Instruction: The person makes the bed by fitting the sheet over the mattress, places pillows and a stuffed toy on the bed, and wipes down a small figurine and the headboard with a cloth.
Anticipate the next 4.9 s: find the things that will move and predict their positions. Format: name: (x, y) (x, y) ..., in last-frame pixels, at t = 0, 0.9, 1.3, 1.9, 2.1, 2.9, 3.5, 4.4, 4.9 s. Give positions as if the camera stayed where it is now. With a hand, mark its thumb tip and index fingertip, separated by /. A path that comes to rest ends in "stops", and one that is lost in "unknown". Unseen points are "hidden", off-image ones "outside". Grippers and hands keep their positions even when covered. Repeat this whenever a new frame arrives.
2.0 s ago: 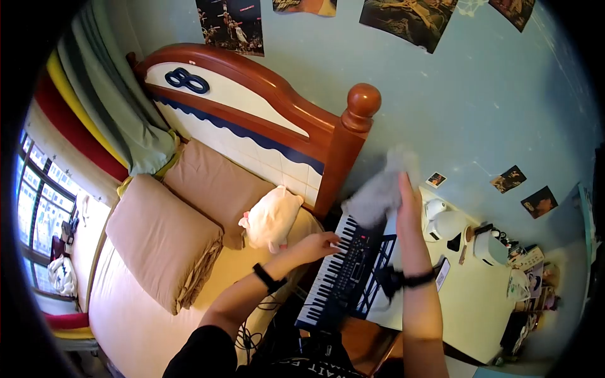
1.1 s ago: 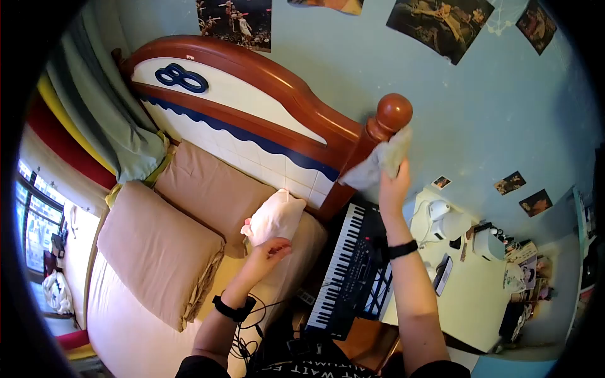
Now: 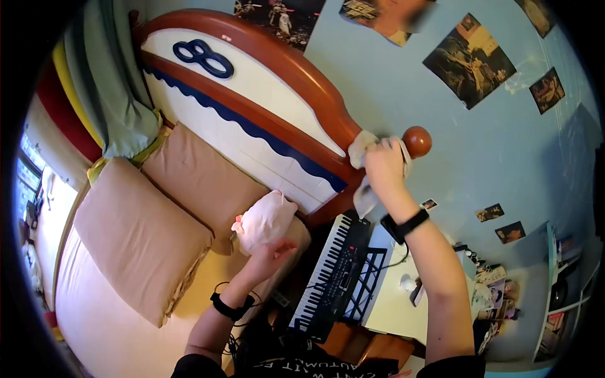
grey cleaning cloth: (364, 156) (311, 104) (416, 127) (408, 147) (412, 149) (397, 181) (371, 148) (370, 161) (392, 187)
left hand: (292, 250)/(294, 244) (281, 246)/(283, 241) (295, 172)/(297, 159) (356, 93)/(350, 82) (355, 92)/(351, 81) (354, 91)/(351, 82) (350, 90)/(346, 86) stops
right hand: (371, 153)/(373, 153) (320, 105)/(330, 82) (422, 137)/(425, 123) (421, 116)/(415, 122) (418, 130)/(427, 122) (398, 178)/(408, 177) (383, 155)/(383, 145) (373, 177)/(382, 154) (388, 199)/(403, 176)

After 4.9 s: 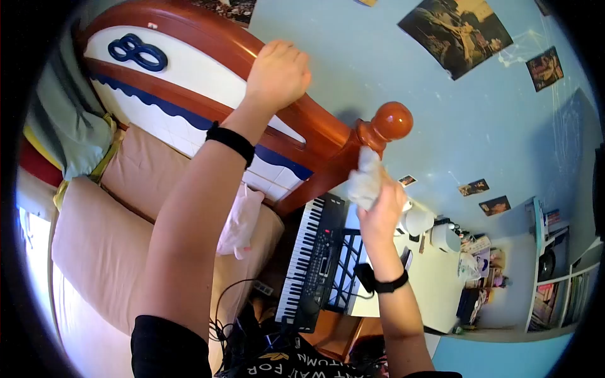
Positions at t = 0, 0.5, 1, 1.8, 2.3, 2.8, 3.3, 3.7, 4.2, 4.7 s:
grey cleaning cloth: (365, 180) (374, 206) (312, 208) (295, 206) (335, 177) (372, 178) (301, 124) (325, 133) (334, 112) (326, 102)
left hand: (302, 63)/(302, 56) (305, 63)/(302, 58) (307, 62)/(302, 60) (304, 61)/(291, 59) (308, 63)/(297, 63) (309, 65)/(303, 66) (219, 22)/(223, 7) (183, 12)/outside (188, 14)/outside (190, 12)/outside
right hand: (361, 193)/(378, 167) (385, 188)/(395, 179) (330, 186)/(318, 186) (303, 205)/(294, 196) (346, 165)/(336, 161) (366, 179)/(362, 172) (306, 107)/(324, 110) (330, 143)/(344, 114) (357, 92)/(378, 86) (322, 109)/(339, 110)

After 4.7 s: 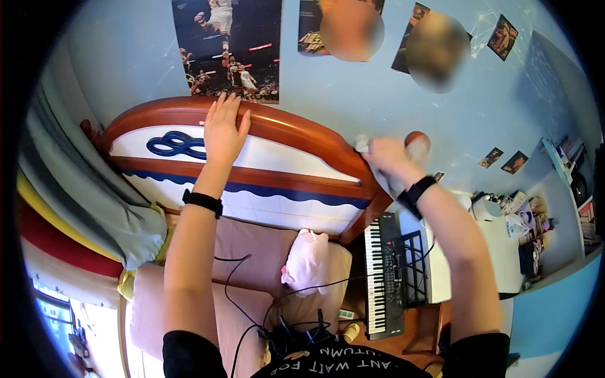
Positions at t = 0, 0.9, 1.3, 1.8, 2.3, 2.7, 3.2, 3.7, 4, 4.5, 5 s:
grey cleaning cloth: (365, 147) (342, 171) (234, 109) (273, 140) (216, 122) (244, 129) (269, 133) (276, 136) (272, 140) (166, 127) (130, 131)
left hand: (245, 109)/(238, 95) (176, 150)/(164, 136) (138, 115)/(131, 105) (136, 110)/(140, 102) (135, 108)/(140, 101) (131, 107)/(138, 102) (133, 103)/(140, 103) (133, 105)/(139, 104) (127, 121)/(127, 112) (129, 161)/(122, 160) (127, 160)/(119, 164)
right hand: (365, 154)/(375, 149) (352, 139)/(356, 144) (221, 101)/(234, 99) (271, 113)/(284, 114) (192, 93)/(215, 96) (237, 95)/(250, 86) (262, 101)/(276, 78) (277, 139)/(278, 105) (271, 135)/(273, 99) (163, 119)/(155, 94) (121, 128)/(120, 109)

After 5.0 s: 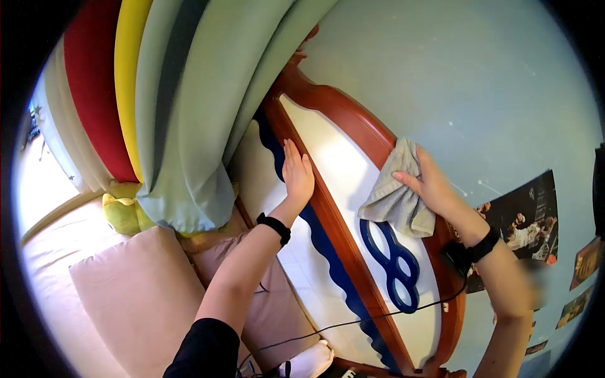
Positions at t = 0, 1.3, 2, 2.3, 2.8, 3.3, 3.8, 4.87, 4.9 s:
grey cleaning cloth: (398, 194) (297, 104) (398, 189) (446, 291) (431, 250) (343, 128) (293, 99) (444, 341) (443, 347)
left hand: (304, 153)/(289, 136) (297, 126)/(280, 115) (293, 123)/(277, 111) (293, 122)/(277, 110) (293, 122)/(276, 110) (295, 124)/(276, 112) (294, 123)/(277, 112) (290, 117)/(274, 108) (291, 118)/(273, 109)
right hand: (396, 173)/(412, 142) (284, 83)/(301, 72) (402, 174)/(405, 147) (452, 290)/(468, 258) (437, 239)/(447, 207) (328, 103)/(341, 87) (282, 80)/(303, 78) (449, 342)/(466, 322) (447, 348)/(463, 330)

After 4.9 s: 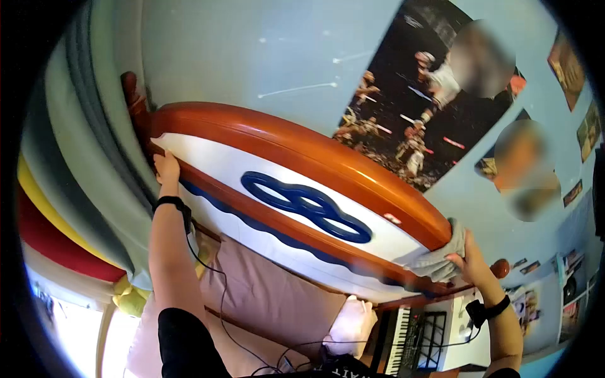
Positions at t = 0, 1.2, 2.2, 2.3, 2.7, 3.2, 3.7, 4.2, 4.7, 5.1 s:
grey cleaning cloth: (440, 257) (460, 288) (399, 278) (377, 270) (425, 276) (422, 277) (385, 262) (380, 259) (349, 261) (417, 272)
left hand: (165, 148)/(154, 151) (390, 152)/(368, 155) (389, 155)/(369, 156) (385, 154)/(366, 156) (390, 161)/(372, 157) (384, 162)/(372, 158) (386, 163)/(369, 162) stops
right hand: (445, 257)/(456, 224) (450, 301)/(464, 286) (389, 288)/(398, 269) (372, 282)/(375, 263) (422, 276)/(431, 264) (419, 284)/(425, 267) (389, 267)/(380, 253) (389, 260)/(384, 245) (360, 259)/(353, 243) (419, 276)/(427, 259)

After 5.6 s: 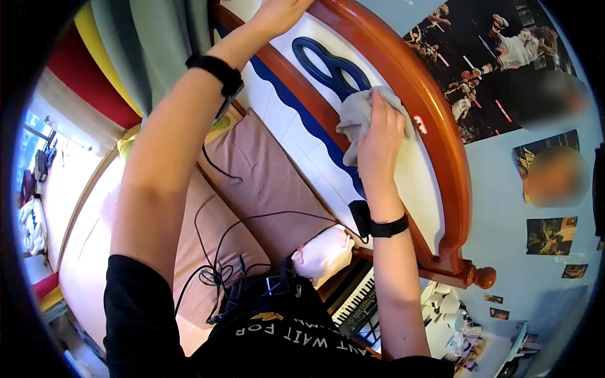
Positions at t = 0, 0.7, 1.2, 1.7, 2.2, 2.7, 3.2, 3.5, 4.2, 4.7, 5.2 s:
grey cleaning cloth: (364, 118) (364, 132) (311, 72) (296, 49) (342, 138) (357, 147) (348, 130) (351, 135) (288, 69) (307, 89) (336, 100)
right hand: (367, 126)/(377, 89) (374, 139)/(378, 105) (321, 66)/(320, 46) (269, 64)/(272, 51) (346, 148)/(343, 123) (361, 164)/(365, 132) (355, 139)/(360, 115) (354, 144)/(360, 119) (295, 73)/(300, 52) (316, 92)/(319, 80) (340, 112)/(346, 89)

